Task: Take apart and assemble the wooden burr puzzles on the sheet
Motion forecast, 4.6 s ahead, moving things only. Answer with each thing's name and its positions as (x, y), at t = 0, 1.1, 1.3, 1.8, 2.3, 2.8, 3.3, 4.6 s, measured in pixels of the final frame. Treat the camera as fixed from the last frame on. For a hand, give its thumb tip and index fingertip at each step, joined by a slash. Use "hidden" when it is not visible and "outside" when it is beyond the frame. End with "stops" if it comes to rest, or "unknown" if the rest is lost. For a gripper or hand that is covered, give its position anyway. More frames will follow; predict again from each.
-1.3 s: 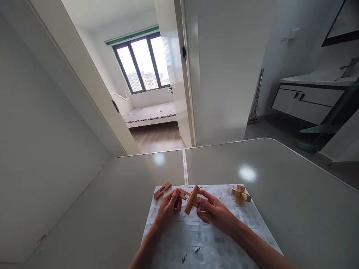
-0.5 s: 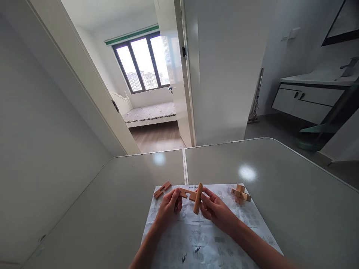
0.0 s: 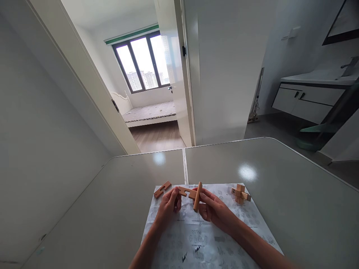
right hand: (201, 193)/(193, 192) (202, 194)/(198, 191) (201, 194)/(198, 192) (201, 193)/(199, 192) (202, 193)/(200, 191) (202, 192)/(200, 192) stops

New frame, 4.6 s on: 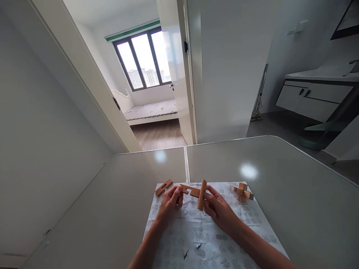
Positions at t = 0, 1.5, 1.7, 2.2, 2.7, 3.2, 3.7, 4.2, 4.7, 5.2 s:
dark notched wooden puzzle piece: (190, 191) (185, 197) (182, 203) (186, 204) (188, 205) (189, 208) (184, 205) (186, 201) (185, 193) (172, 185)
dark slotted wooden puzzle piece: (202, 194) (202, 198) (201, 202) (195, 215) (195, 212) (195, 212) (188, 205) (189, 204) (191, 200) (176, 191)
left hand: (181, 186)/(181, 199) (175, 185)/(184, 192) (178, 183)/(183, 196) (188, 190)/(196, 193) (190, 192)/(199, 197) (194, 196)/(203, 203) (185, 189)/(194, 197) (184, 187)/(192, 193) (191, 193)/(193, 197) (176, 186)/(175, 177)
right hand: (203, 192)/(202, 192) (201, 193)/(198, 197) (199, 197)/(197, 199) (193, 210)/(196, 200) (193, 206)/(198, 201) (192, 208)/(200, 202) (194, 205)/(198, 204) (190, 207)/(190, 211) (191, 205)/(192, 206) (192, 205)/(192, 202)

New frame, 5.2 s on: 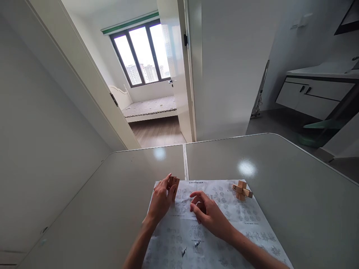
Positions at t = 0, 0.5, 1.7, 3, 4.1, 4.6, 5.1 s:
dark notched wooden puzzle piece: (171, 183) (171, 182) (164, 187) stops
light wooden burr puzzle: (242, 191) (242, 191) (242, 191) (214, 202) (202, 208) (190, 194) (191, 193)
left hand: (174, 185)/(173, 175) (171, 184)/(171, 180) (188, 206)/(190, 215) (187, 205)/(192, 211) (202, 227)/(205, 198) (191, 200)/(195, 187) (194, 203)/(195, 186)
right hand: (190, 204)/(190, 200) (191, 205)/(189, 203) (230, 176)/(221, 186) (198, 204)/(199, 218) (192, 218)/(193, 219) (195, 203)/(206, 216) (198, 194)/(199, 209)

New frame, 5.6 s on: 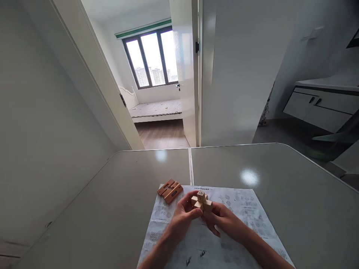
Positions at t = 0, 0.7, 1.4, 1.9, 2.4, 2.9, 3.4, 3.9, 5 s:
left hand: (202, 210)/(201, 193) (209, 211)/(201, 194) (210, 216)/(200, 194) (204, 208)/(201, 189) (198, 210)/(200, 189) (197, 206)/(203, 192) (197, 208)/(204, 195) (198, 202)/(202, 190) (210, 217)/(204, 194)
right hand: (202, 210)/(206, 222) (200, 210)/(205, 218) (201, 211)/(204, 214) (205, 205)/(200, 204) (205, 209)/(200, 210) (204, 210)/(208, 218) (205, 212)/(210, 221) (205, 208)/(207, 209) (208, 204)/(204, 200)

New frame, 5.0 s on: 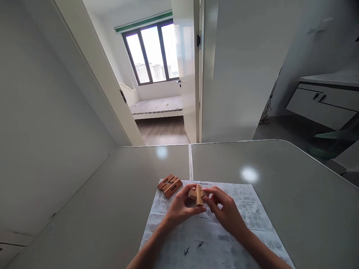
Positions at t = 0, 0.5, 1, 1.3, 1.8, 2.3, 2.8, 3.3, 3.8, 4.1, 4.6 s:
light wooden burr puzzle: (198, 196) (197, 195) (196, 195) (196, 196) (196, 197) (198, 198) (204, 192) (203, 193) (200, 197) (200, 200) (201, 200)
light notched wooden puzzle piece: (199, 195) (198, 195) (194, 195) (194, 196) (196, 199) (177, 183) (184, 193) (184, 196) (179, 193) (175, 191) (175, 191)
light notched wooden puzzle piece: hidden hidden hidden hidden hidden (192, 196) (201, 189) (200, 189) (196, 194) (195, 197) (196, 199)
left hand: (207, 210)/(202, 188) (206, 208)/(202, 187) (204, 209)/(201, 187) (204, 211)/(200, 187) (206, 214)/(200, 188) (187, 188)/(179, 176) (190, 200)/(186, 184) (188, 200)/(188, 187) (188, 192)/(191, 186) (193, 195)/(194, 200) (202, 203)/(195, 204)
right hand: (205, 198)/(201, 194) (205, 197)/(202, 195) (203, 199)/(202, 196) (203, 200)/(202, 198) (203, 203)/(201, 200) (202, 200)/(203, 198) (208, 191)/(209, 191) (208, 191)/(209, 191) (206, 193)/(206, 195) (204, 196)/(204, 197) (202, 199)/(206, 202)

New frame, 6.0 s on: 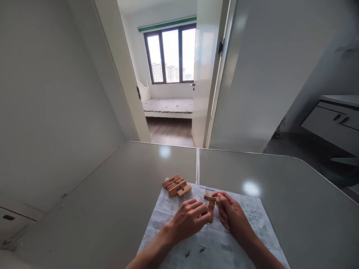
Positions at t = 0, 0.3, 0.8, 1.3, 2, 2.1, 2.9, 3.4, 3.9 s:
light wooden burr puzzle: (211, 198) (212, 195) (213, 196) (206, 204) (203, 201) (202, 200) (194, 193) stops
light notched wooden puzzle piece: (211, 209) (209, 207) (203, 200) (197, 195) hidden hidden (191, 188) stops
left hand: (208, 212)/(207, 221) (207, 209)/(207, 213) (202, 202)/(201, 204) (196, 199)/(196, 198) (201, 204)/(206, 198) (200, 202)/(204, 198) (192, 197)/(196, 190) (207, 212)/(218, 201) (207, 218)/(221, 204)
right hand: (219, 194)/(213, 199) (221, 192)/(214, 195) (221, 193)/(215, 196) (211, 200)/(208, 205) (209, 204)/(201, 194) (208, 205)/(200, 194) (209, 207)/(203, 196) (208, 207)/(203, 206) (209, 210)/(208, 218)

